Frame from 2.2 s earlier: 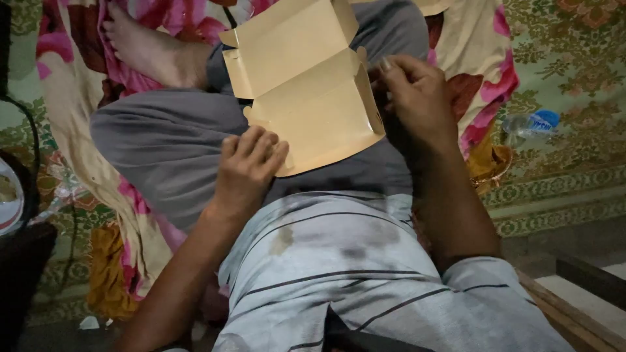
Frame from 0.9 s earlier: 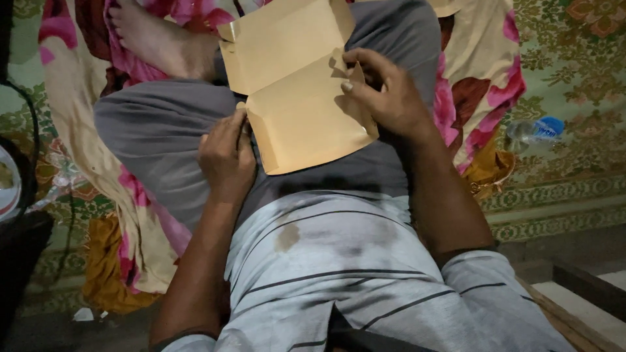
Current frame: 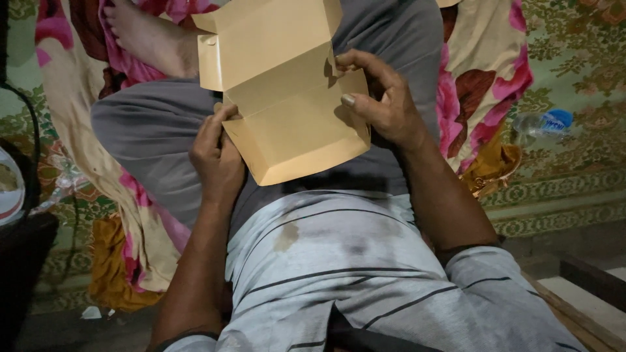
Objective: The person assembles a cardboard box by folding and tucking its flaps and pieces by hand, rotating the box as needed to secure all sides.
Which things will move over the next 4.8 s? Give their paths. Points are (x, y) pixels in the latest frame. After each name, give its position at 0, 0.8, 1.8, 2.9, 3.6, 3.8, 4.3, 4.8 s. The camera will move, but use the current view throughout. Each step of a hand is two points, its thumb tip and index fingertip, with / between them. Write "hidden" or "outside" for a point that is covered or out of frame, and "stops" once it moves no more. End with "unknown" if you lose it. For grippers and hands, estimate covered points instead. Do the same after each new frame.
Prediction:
tan cardboard box: (282, 86) (264, 106) (255, 116) (280, 115) (282, 109) (276, 114) (266, 130) (260, 110)
left hand: (232, 131)/(234, 106) (207, 139)/(200, 117) (332, 162)/(302, 135) (319, 159)/(312, 178) (289, 144)/(296, 158) (278, 146)/(285, 150) (277, 152)/(284, 157) (290, 155)/(292, 152)
right hand: (352, 105)/(342, 62) (321, 156)/(317, 112) (301, 171)/(301, 119) (317, 119)/(325, 109) (312, 124)/(319, 116) (307, 139)/(306, 131) (294, 171)/(291, 162) (327, 164)/(329, 138)

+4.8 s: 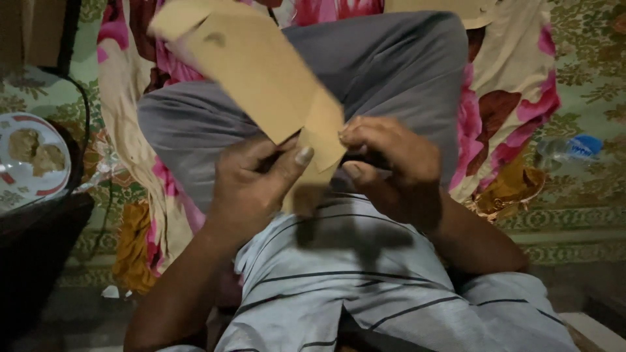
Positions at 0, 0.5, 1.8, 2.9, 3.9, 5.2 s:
tan cardboard box: (284, 108) (301, 107) (321, 105) (303, 111) (313, 112) (325, 116)
left hand: (307, 151)/(310, 149) (310, 152)/(318, 160) (315, 155)/(320, 144) (312, 164)/(325, 148) (312, 162)/(321, 157) (316, 169)/(322, 161)
right hand: (341, 162)/(345, 138) (333, 158)/(339, 136) (346, 149)/(351, 124) (344, 154)/(334, 122) (341, 136)/(338, 131) (356, 145)/(351, 141)

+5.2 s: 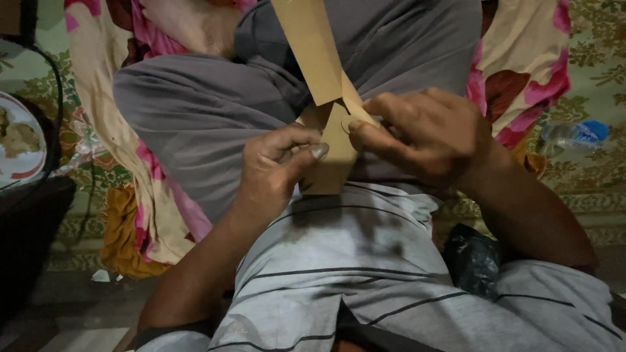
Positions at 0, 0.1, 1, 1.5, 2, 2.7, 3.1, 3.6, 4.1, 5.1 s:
tan cardboard box: (328, 98) (328, 99) (330, 101) (344, 98) (335, 91) (332, 92) (327, 93) (320, 89) (319, 89) (290, 94)
left hand: (318, 156)/(325, 147) (317, 156)/(323, 150) (320, 153)/(328, 145) (327, 151)/(333, 148) (327, 148)/(338, 132) (321, 135)/(334, 121) (322, 136)/(329, 125) (327, 138)/(327, 126) (318, 134)/(322, 121) (327, 165)/(326, 143)
right hand: (362, 130)/(356, 126) (368, 135)/(355, 128) (362, 138)/(358, 130) (366, 111)/(374, 116) (359, 109)/(358, 109) (358, 115)/(357, 112) (357, 115)/(351, 118) (365, 131)/(367, 121) (356, 120)/(368, 99) (347, 152)/(349, 133)

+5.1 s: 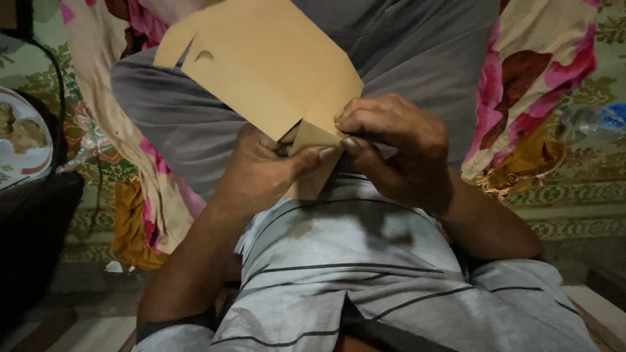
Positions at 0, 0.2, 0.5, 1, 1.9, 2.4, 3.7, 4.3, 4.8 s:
tan cardboard box: (284, 86) (283, 89) (282, 92) (275, 81) (299, 121) (334, 98) (306, 69) (314, 67) (314, 65)
left hand: (323, 158)/(323, 136) (320, 164)/(317, 130) (320, 160)/(315, 127) (299, 152)/(299, 142) (250, 170)/(256, 143) (190, 108)/(236, 83) (330, 163)/(243, 117) (316, 147)/(259, 104) (294, 139)/(268, 98)
right hand: (344, 145)/(345, 126) (344, 148)/(342, 133) (350, 151)/(343, 135) (373, 97)/(366, 91) (407, 82)/(382, 95) (389, 100)/(380, 82) (298, 104)/(284, 89) (306, 118)/(296, 117) (302, 138)/(292, 127)

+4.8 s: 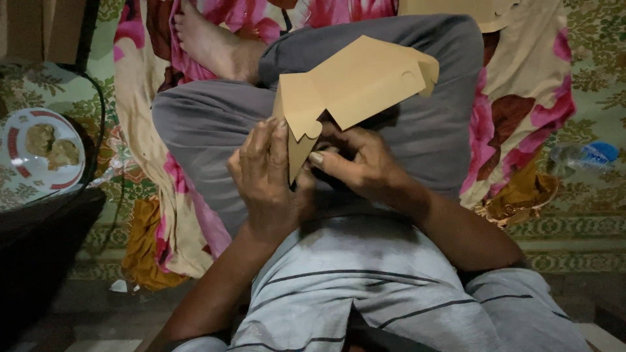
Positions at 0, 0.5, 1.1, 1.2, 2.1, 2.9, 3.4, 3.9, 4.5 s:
tan cardboard box: (328, 98) (325, 99) (308, 95) (319, 99) (303, 89) (291, 85) (315, 86) (328, 85) (325, 88)
left hand: (306, 160)/(287, 124) (302, 168)/(279, 125) (300, 177)/(293, 172) (325, 185)/(326, 175) (322, 141)/(322, 131) (267, 102)/(285, 110) (299, 107)/(308, 127) (325, 108)/(327, 131) (331, 120)/(333, 137)
right hand: (314, 159)/(306, 149) (353, 113)/(361, 78) (381, 100)/(380, 59) (379, 103)/(376, 64) (365, 99)/(361, 94) (323, 173)/(323, 151) (338, 144)/(332, 131) (358, 133)/(360, 135) (359, 128)/(359, 126)

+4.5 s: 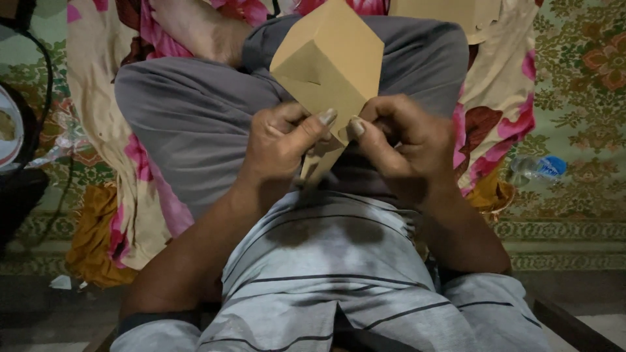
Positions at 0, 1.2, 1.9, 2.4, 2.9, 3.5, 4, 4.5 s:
tan cardboard box: (329, 78) (380, 96) (379, 95) (381, 95) (383, 98) (381, 99) (375, 99) (372, 97)
left hand: (331, 112)/(329, 130) (393, 147)/(379, 166) (385, 150)/(374, 163) (388, 155)/(381, 154) (377, 141)/(376, 137) (385, 149)/(380, 149) (374, 157)/(370, 160) (371, 154)/(372, 153)
right hand: (359, 123)/(360, 121) (415, 155)/(412, 161) (401, 165)/(401, 167) (397, 169)/(396, 166) (406, 167)/(403, 169) (400, 164)/(396, 158) (403, 157)/(398, 158) (404, 155)/(403, 147)

